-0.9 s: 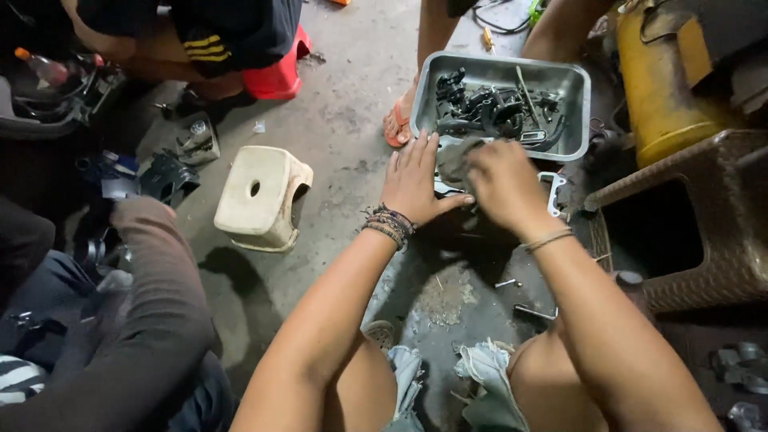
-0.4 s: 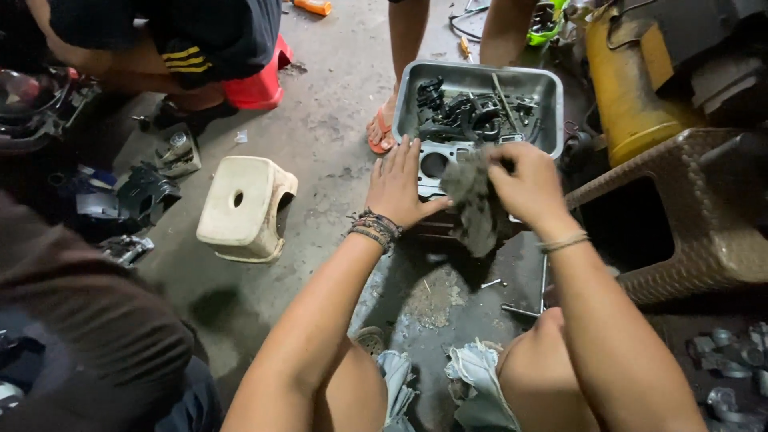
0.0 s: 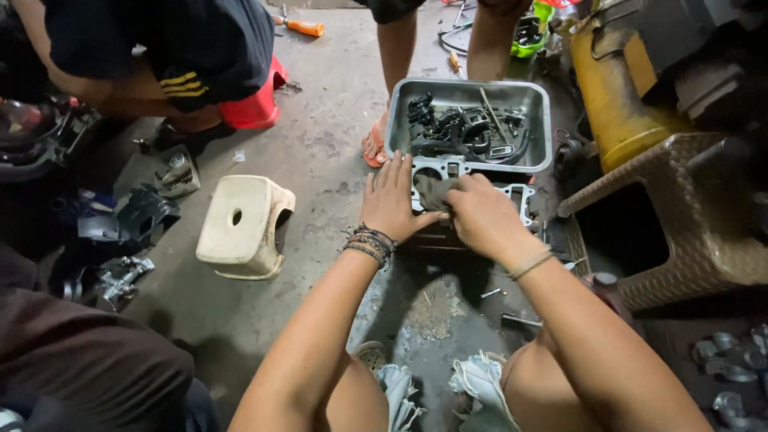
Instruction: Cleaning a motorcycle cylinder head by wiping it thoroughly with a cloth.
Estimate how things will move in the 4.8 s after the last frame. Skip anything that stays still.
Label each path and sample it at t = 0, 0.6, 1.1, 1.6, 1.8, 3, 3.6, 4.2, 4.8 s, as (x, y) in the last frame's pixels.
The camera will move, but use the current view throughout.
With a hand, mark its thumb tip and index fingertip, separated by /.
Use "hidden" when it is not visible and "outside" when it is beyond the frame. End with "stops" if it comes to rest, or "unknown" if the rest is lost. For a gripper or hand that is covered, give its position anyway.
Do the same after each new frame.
dirty grey cloth rag: (437, 192) (436, 191) (465, 174) (395, 184) (359, 166) (418, 195) (436, 195) (443, 194) (427, 194)
left hand: (440, 217)/(409, 154) (437, 217)/(411, 153) (448, 214)/(411, 146) (386, 152)/(394, 133) (358, 151)/(339, 134) (411, 218)/(409, 210) (432, 218)/(427, 210) (442, 216)/(445, 206) (416, 197)/(409, 189)
right hand: (456, 214)/(455, 206) (443, 211)/(446, 208) (490, 163)/(490, 138) (470, 163)/(462, 154) (454, 182)/(450, 163) (447, 188)/(432, 158) (450, 183)/(433, 161) (449, 170)/(431, 157) (443, 176)/(431, 162)

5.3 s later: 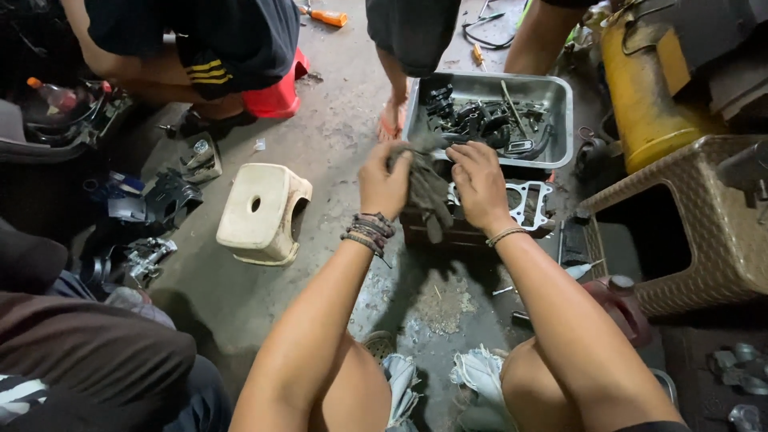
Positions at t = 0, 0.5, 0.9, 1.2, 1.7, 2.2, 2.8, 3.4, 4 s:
dirty grey cloth rag: (424, 186) (436, 197) (425, 191) (415, 202) (413, 183) (400, 177) (409, 180) (461, 188) (440, 199)
left hand: (406, 157)/(408, 147) (422, 200)/(422, 192) (418, 178)/(421, 159) (411, 210)/(405, 204) (411, 193)/(416, 177) (398, 187)/(397, 179) (403, 166)/(404, 157) (397, 175)/(402, 148) (405, 184)/(424, 154)
right hand: (455, 167)/(446, 151) (454, 169)/(445, 153) (456, 166)/(447, 151) (454, 171)/(446, 154) (454, 172)/(447, 155) (451, 174)/(448, 154) (444, 179)/(443, 159) (522, 149)/(517, 153) (444, 196)/(452, 151)

